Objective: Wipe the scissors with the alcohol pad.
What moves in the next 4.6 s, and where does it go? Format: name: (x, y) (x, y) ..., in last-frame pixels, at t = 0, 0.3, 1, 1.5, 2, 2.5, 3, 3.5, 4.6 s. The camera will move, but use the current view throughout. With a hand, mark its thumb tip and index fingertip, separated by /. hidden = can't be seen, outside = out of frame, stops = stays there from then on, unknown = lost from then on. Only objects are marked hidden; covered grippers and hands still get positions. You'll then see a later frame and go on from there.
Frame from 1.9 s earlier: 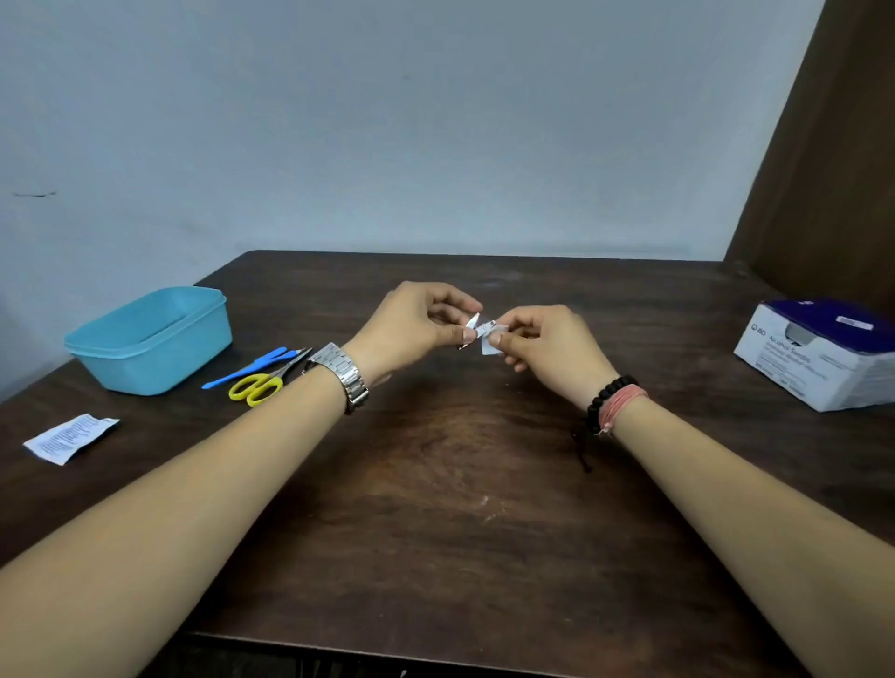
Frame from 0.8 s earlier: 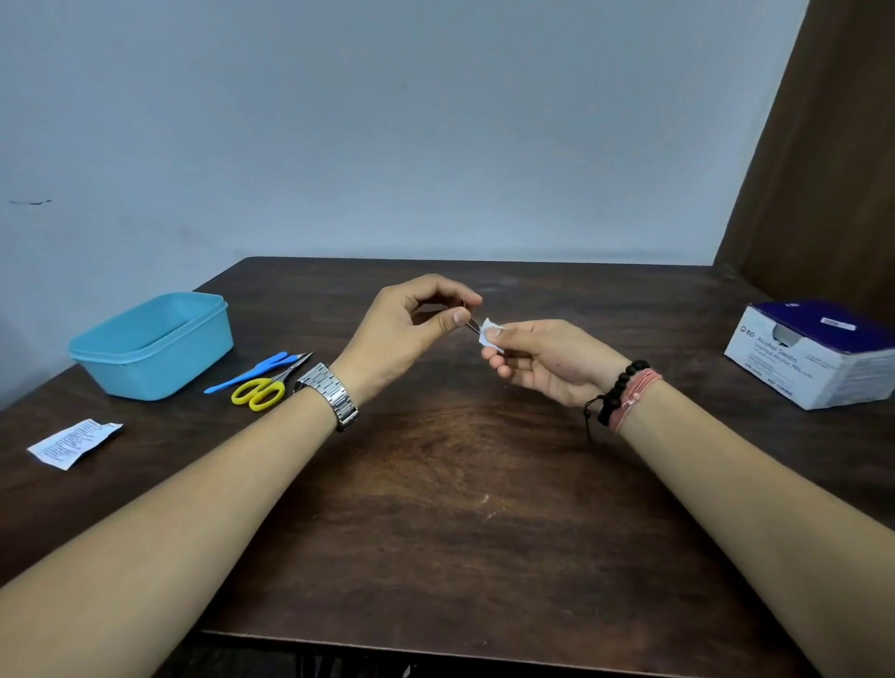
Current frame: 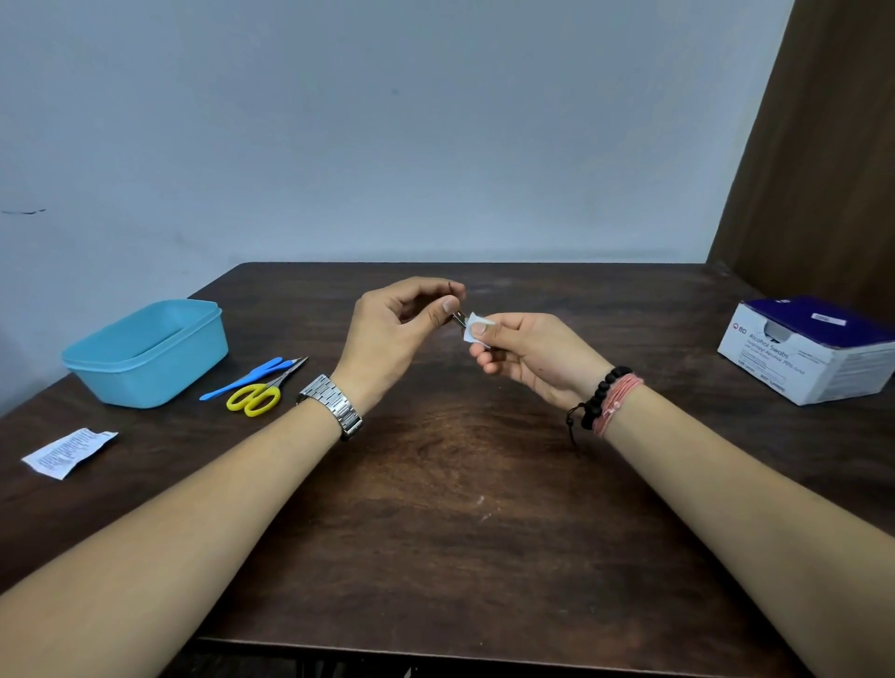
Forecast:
white alcohol pad: (477, 328) (471, 329) (472, 339) (466, 342) (474, 332) (469, 334) (473, 344) (470, 351) (471, 340)
left hand: (452, 301)/(461, 288) (452, 306)/(462, 294) (454, 312)/(464, 301) (463, 315)/(470, 306) (461, 314)/(470, 303) (462, 315)/(470, 305) (456, 310)/(465, 302) (452, 307)/(460, 302) (444, 294)/(440, 307)
right hand: (471, 327)/(462, 335) (465, 325)/(453, 334) (467, 336)/(455, 342) (461, 332)/(459, 348) (470, 323)/(459, 344) (465, 327)/(464, 345) (466, 339)/(453, 344) (461, 344)/(448, 344) (463, 332)/(452, 355)

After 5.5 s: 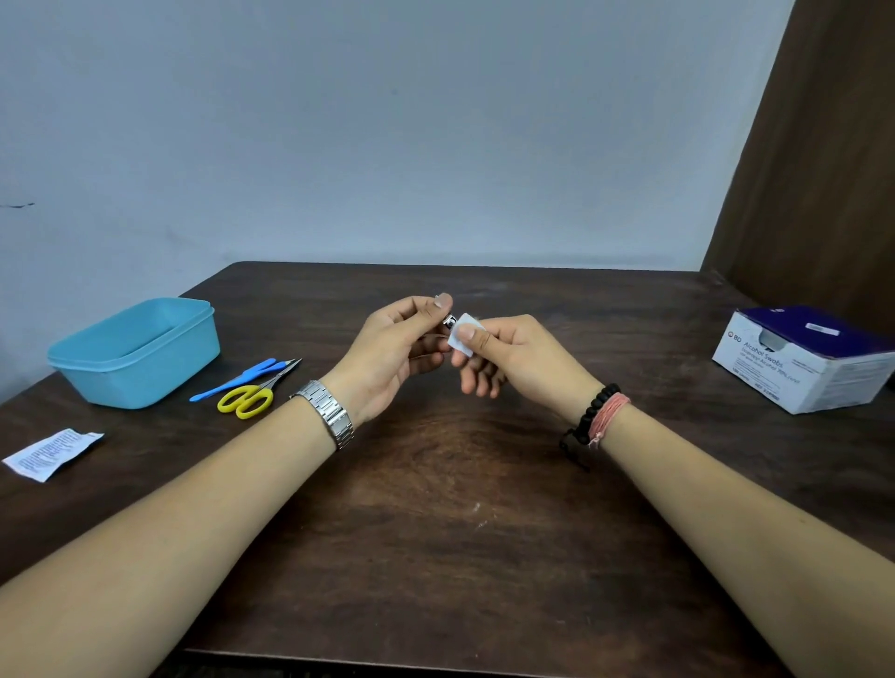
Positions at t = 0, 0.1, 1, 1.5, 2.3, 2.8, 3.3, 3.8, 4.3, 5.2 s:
metal nail clipper: (449, 320) (450, 319) (446, 322) (458, 306) (463, 306) (449, 293) (444, 304) (451, 306) (472, 331) (478, 325)
white alcohol pad: (464, 334) (467, 333) (466, 362) (469, 334) (471, 340) (474, 337) (479, 321) (476, 326) (484, 327) (500, 309)
left hand: (449, 297)/(451, 315) (447, 299)/(457, 308) (442, 298)/(451, 307) (459, 310)/(475, 311) (462, 315)/(481, 308) (452, 303)/(465, 302) (447, 304)/(458, 304) (449, 317)/(467, 307) (465, 340)/(478, 333) (473, 342)/(477, 334)
right hand: (458, 327)/(453, 363) (459, 324)/(455, 361) (458, 351)/(438, 354) (464, 324)/(451, 348) (465, 329)/(451, 351) (466, 324)/(453, 346) (481, 318)/(473, 316) (476, 321)/(476, 320) (478, 323)/(481, 311) (495, 300)/(489, 319)

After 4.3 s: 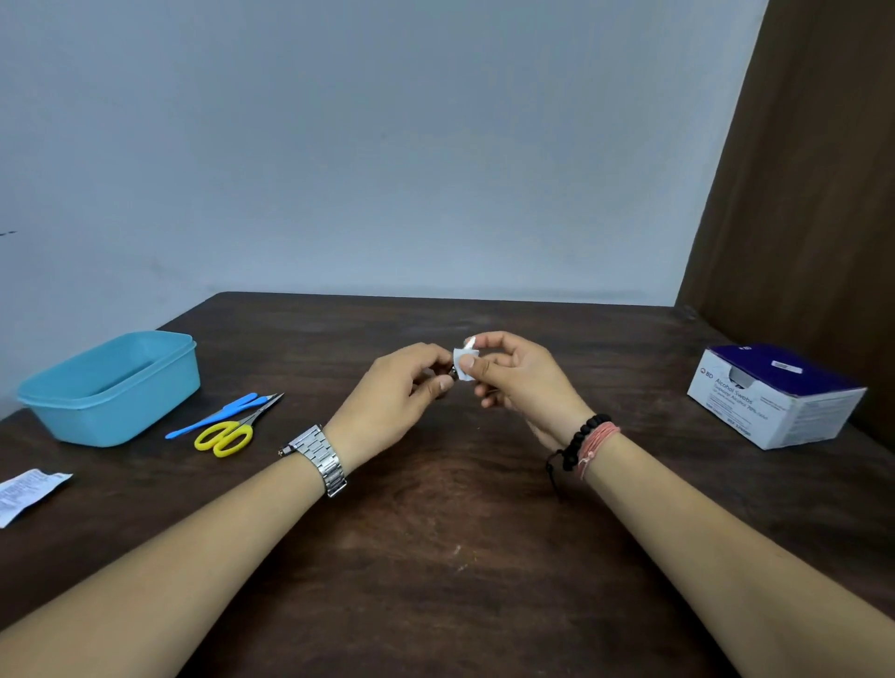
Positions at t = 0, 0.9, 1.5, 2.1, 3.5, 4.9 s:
metal nail clipper: (454, 368) (460, 362) (444, 354) (461, 359) (444, 394) (448, 382)
white alcohol pad: (466, 363) (481, 347) (482, 350) (466, 367) (461, 363) (464, 357)
left hand: (447, 377)/(460, 370) (456, 378)/(459, 370) (437, 365)/(446, 357) (458, 379)/(463, 371) (455, 369)/(458, 392) (450, 362)/(462, 374)
right hand: (460, 360)/(463, 348) (477, 337)/(471, 356) (481, 342)/(475, 354) (465, 360)/(466, 361) (460, 358)/(453, 376) (462, 355)/(460, 368)

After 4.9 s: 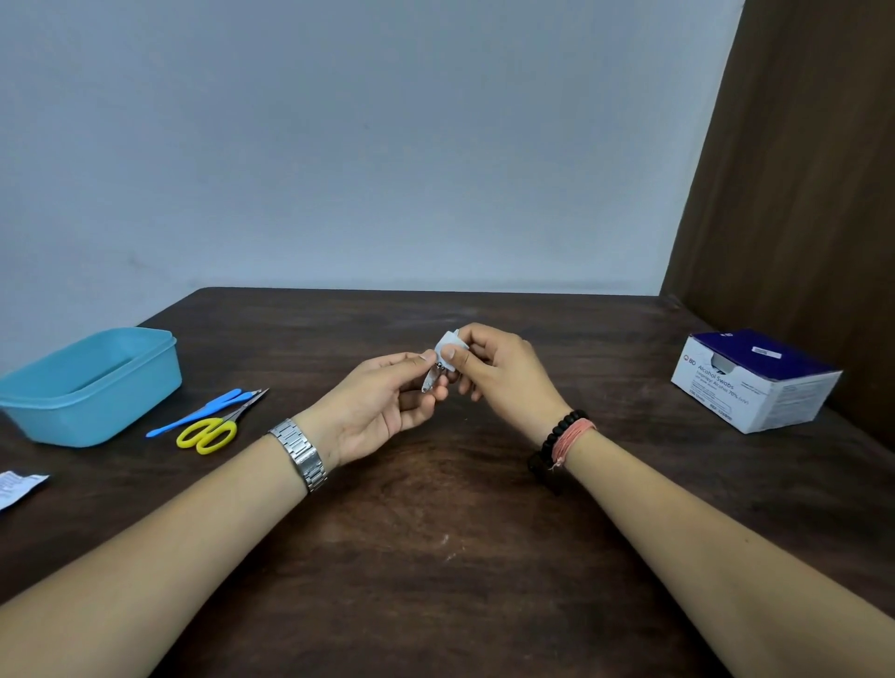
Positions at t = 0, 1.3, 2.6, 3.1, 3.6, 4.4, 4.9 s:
metal nail clipper: (435, 373) (438, 370) (433, 367) (436, 373) (425, 371) (420, 355) (431, 364)
white alcohol pad: (450, 348) (458, 345) (462, 340) (462, 342) (455, 353) (437, 370) (440, 360)
left hand: (436, 353)/(449, 366) (437, 359)/(447, 362) (430, 361)/(449, 362) (434, 362)/(447, 364) (423, 357)/(441, 353) (414, 339)/(427, 336) (424, 344)/(433, 338)
right hand: (448, 346)/(446, 359) (455, 342)/(449, 347) (462, 333)/(447, 343) (459, 340)/(449, 350) (451, 347)/(449, 353) (437, 360)/(440, 357) (442, 358)/(448, 353)

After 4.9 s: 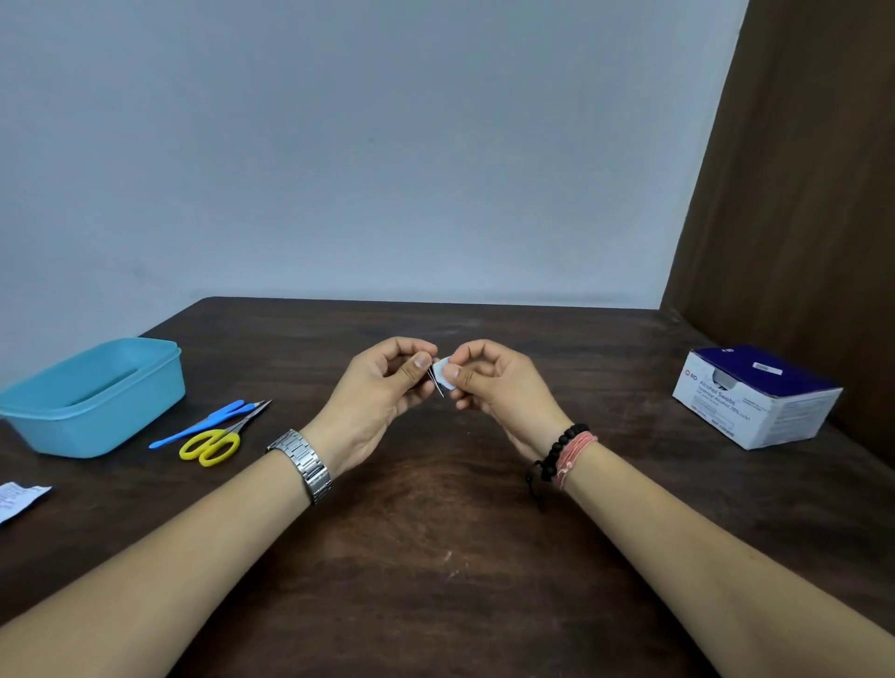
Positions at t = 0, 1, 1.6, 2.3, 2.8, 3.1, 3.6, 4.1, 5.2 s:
metal nail clipper: (434, 377) (432, 383) (434, 382) (423, 370) (437, 373) (435, 373) (425, 370) (375, 343) hidden
white alcohol pad: (443, 373) (434, 390) (439, 392) (440, 390) (447, 392) (446, 391) (442, 384) (440, 392) (441, 401)
left hand: (427, 357)/(436, 352) (428, 356)/(430, 359) (434, 362)/(437, 361) (422, 350)/(416, 352) (432, 371)/(438, 351) (433, 371)/(440, 346) (430, 364)/(429, 350) (379, 335)/(375, 319) (99, 380)/(124, 384)
right hand: (445, 372)/(451, 366) (435, 374)/(425, 377) (441, 377)/(433, 379) (433, 381)/(442, 375) (440, 381)/(454, 373) (439, 377)/(451, 371) (437, 376)/(442, 364) (441, 386)/(437, 377) (443, 394)/(429, 393)

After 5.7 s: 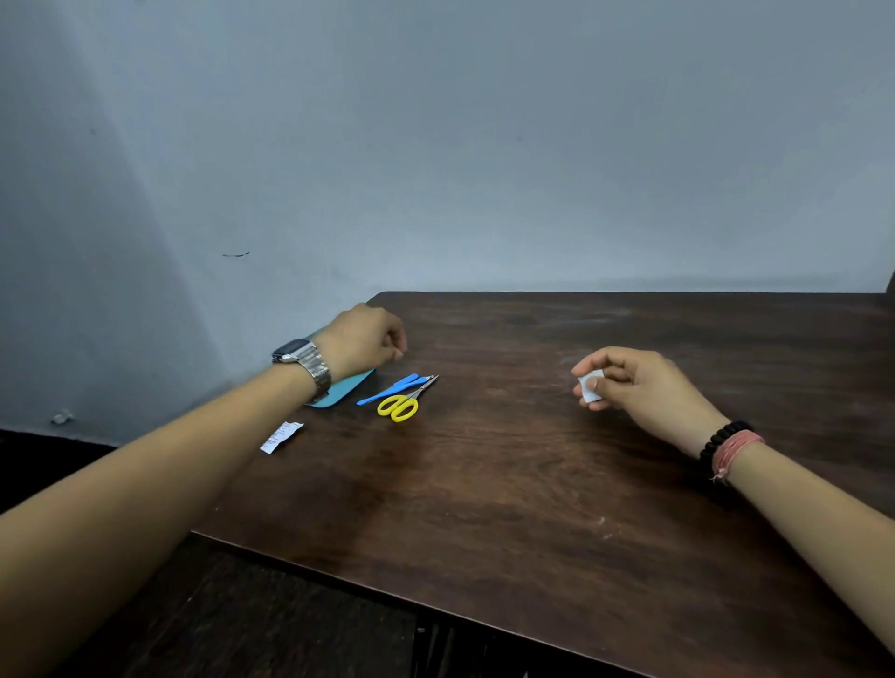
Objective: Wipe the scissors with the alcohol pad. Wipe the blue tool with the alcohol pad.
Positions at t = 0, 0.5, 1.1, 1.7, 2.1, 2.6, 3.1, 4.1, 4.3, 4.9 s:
white alcohol pad: (590, 387) (591, 387) (585, 388) (594, 368) (621, 340) (604, 346) stops
short blue plastic tool: (406, 380) (406, 380) (406, 377) (506, 315) (605, 351) (594, 346) (603, 351) stops
left hand: (393, 347)/(400, 349) (392, 372)/(402, 375) (395, 375)/(402, 371) (497, 322)/(504, 319) (592, 359)/(605, 344) (585, 356)/(577, 348) (592, 368)/(591, 356) stops
right hand: (591, 379)/(577, 377) (590, 382)/(576, 376) (585, 381)/(575, 376) (594, 362)/(595, 362) (622, 343)/(623, 339) (595, 355)/(591, 345) (598, 350)/(598, 351) (604, 346)/(603, 348) (595, 354)/(599, 356) (598, 352)/(598, 356)

